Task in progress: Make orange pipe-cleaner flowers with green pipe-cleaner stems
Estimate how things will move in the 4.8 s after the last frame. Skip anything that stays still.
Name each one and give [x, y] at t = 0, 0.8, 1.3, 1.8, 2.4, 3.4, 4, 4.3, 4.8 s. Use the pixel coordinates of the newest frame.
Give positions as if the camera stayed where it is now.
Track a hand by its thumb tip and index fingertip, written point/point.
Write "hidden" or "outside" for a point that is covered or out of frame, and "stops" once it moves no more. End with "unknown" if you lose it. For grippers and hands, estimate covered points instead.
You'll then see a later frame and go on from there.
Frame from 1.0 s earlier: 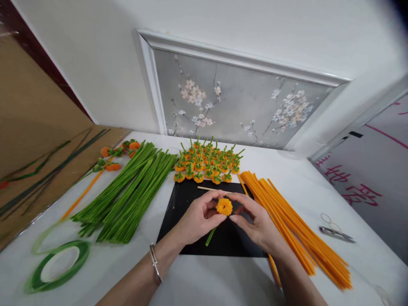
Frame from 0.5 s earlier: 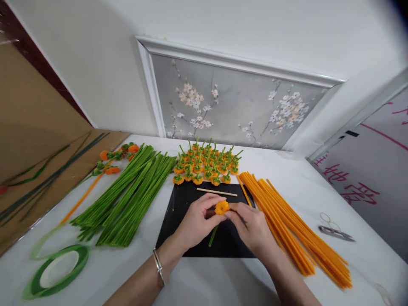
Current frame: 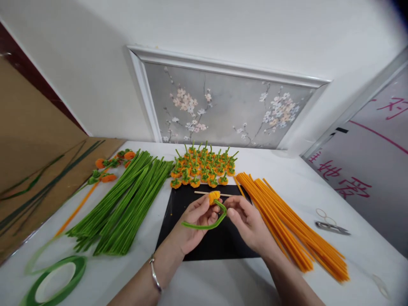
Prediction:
orange pipe-cleaner flower with green stem: [215, 199] [221, 212] [220, 215] [217, 219] [220, 219] [218, 228] [218, 222] [218, 223] [218, 218]
left hand: [213, 201]/[217, 197] [219, 202]/[221, 221] [225, 217]/[227, 211] [223, 215]/[222, 227] [223, 212]/[226, 221] [220, 224]/[225, 228] [220, 223]/[225, 220] [221, 223]/[225, 225] [221, 222]/[226, 221]
right hand: [231, 208]/[226, 204] [229, 211]/[225, 215] [225, 214]/[224, 219] [225, 213]/[224, 201] [228, 210]/[226, 213] [226, 219]/[222, 224] [227, 220]/[223, 223] [224, 225]/[219, 225] [225, 222]/[219, 222]

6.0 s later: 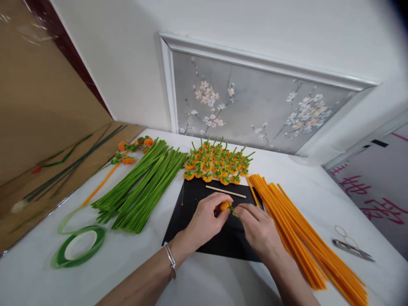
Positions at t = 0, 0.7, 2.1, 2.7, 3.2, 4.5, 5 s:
left hand: [227, 208]/[234, 202] [227, 217]/[236, 218] [221, 214]/[233, 213] [227, 213]/[237, 214] [228, 213]/[234, 195] [227, 212]/[235, 206] [228, 212]/[235, 208]
right hand: [242, 213]/[231, 212] [231, 221]/[230, 226] [225, 227]/[223, 222] [235, 220]/[240, 238] [235, 214]/[236, 228] [234, 208]/[235, 209] [232, 211]/[233, 212]

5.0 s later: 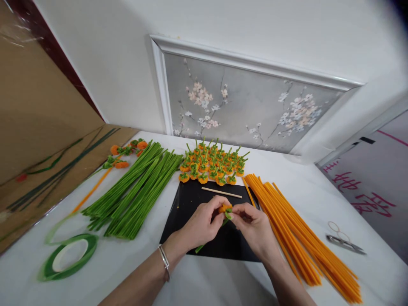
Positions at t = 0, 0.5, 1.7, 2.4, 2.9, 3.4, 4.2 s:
orange pipe-cleaner flower with green stem: [226, 210] [225, 215] [233, 220] [227, 215] [229, 218] [230, 221] [230, 214]
left hand: [224, 215]/[231, 210] [226, 221]/[232, 213] [225, 215]/[239, 210] [224, 218]/[235, 213] [230, 224]/[240, 216] [236, 222]/[238, 210] [232, 209]/[233, 209]
right hand: [229, 214]/[230, 214] [231, 215]/[229, 215] [230, 210]/[233, 221] [234, 217]/[230, 220] [239, 213]/[230, 212] [240, 216]/[230, 222] [236, 212]/[232, 210]

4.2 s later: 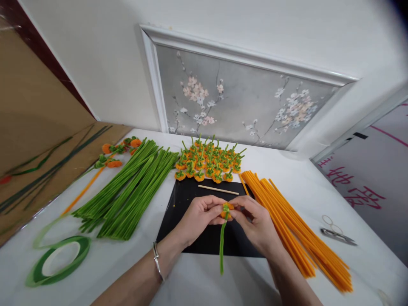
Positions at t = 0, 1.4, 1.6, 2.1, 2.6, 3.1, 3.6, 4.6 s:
orange pipe-cleaner flower with green stem: [226, 212] [226, 206] [225, 208] [224, 208] [224, 211] [222, 215] [225, 192] [222, 193]
left hand: [229, 207]/[229, 207] [226, 205]/[230, 200] [227, 207]/[229, 204] [222, 207]/[228, 206] [228, 211]/[229, 208] [229, 211]/[228, 213] [220, 191]/[229, 186] [224, 193]/[225, 186]
right hand: [233, 210]/[228, 208] [227, 216]/[226, 218] [230, 217]/[227, 220] [226, 210]/[227, 208] [231, 209]/[225, 208] [227, 210]/[218, 213] [231, 186]/[226, 198] [233, 189]/[229, 192]

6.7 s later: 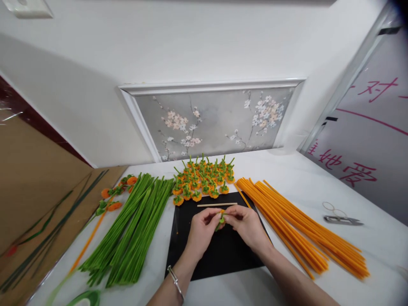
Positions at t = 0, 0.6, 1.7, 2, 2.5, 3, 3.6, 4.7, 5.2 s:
right hand: [223, 215]/[223, 217] [230, 216]/[222, 222] [231, 214]/[226, 218] [231, 212]/[231, 216] [229, 212]/[227, 217] [225, 224]/[228, 231] [228, 214]/[231, 221] [231, 220]/[228, 224] [227, 215]/[230, 223]

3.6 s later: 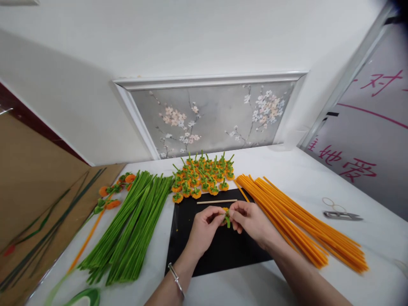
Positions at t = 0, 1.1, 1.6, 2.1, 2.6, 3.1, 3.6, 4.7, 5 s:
orange pipe-cleaner flower with green stem: [226, 214] [224, 220] [224, 218] [223, 216] [227, 222] [225, 224] [226, 211] [225, 215] [226, 218]
right hand: [227, 211]/[230, 218] [231, 217]/[227, 221] [226, 212]/[229, 220] [226, 210]/[229, 218] [231, 216]/[229, 223] [230, 219]/[226, 221] [227, 210]/[233, 224] [232, 209]/[230, 213] [233, 211]/[229, 217]

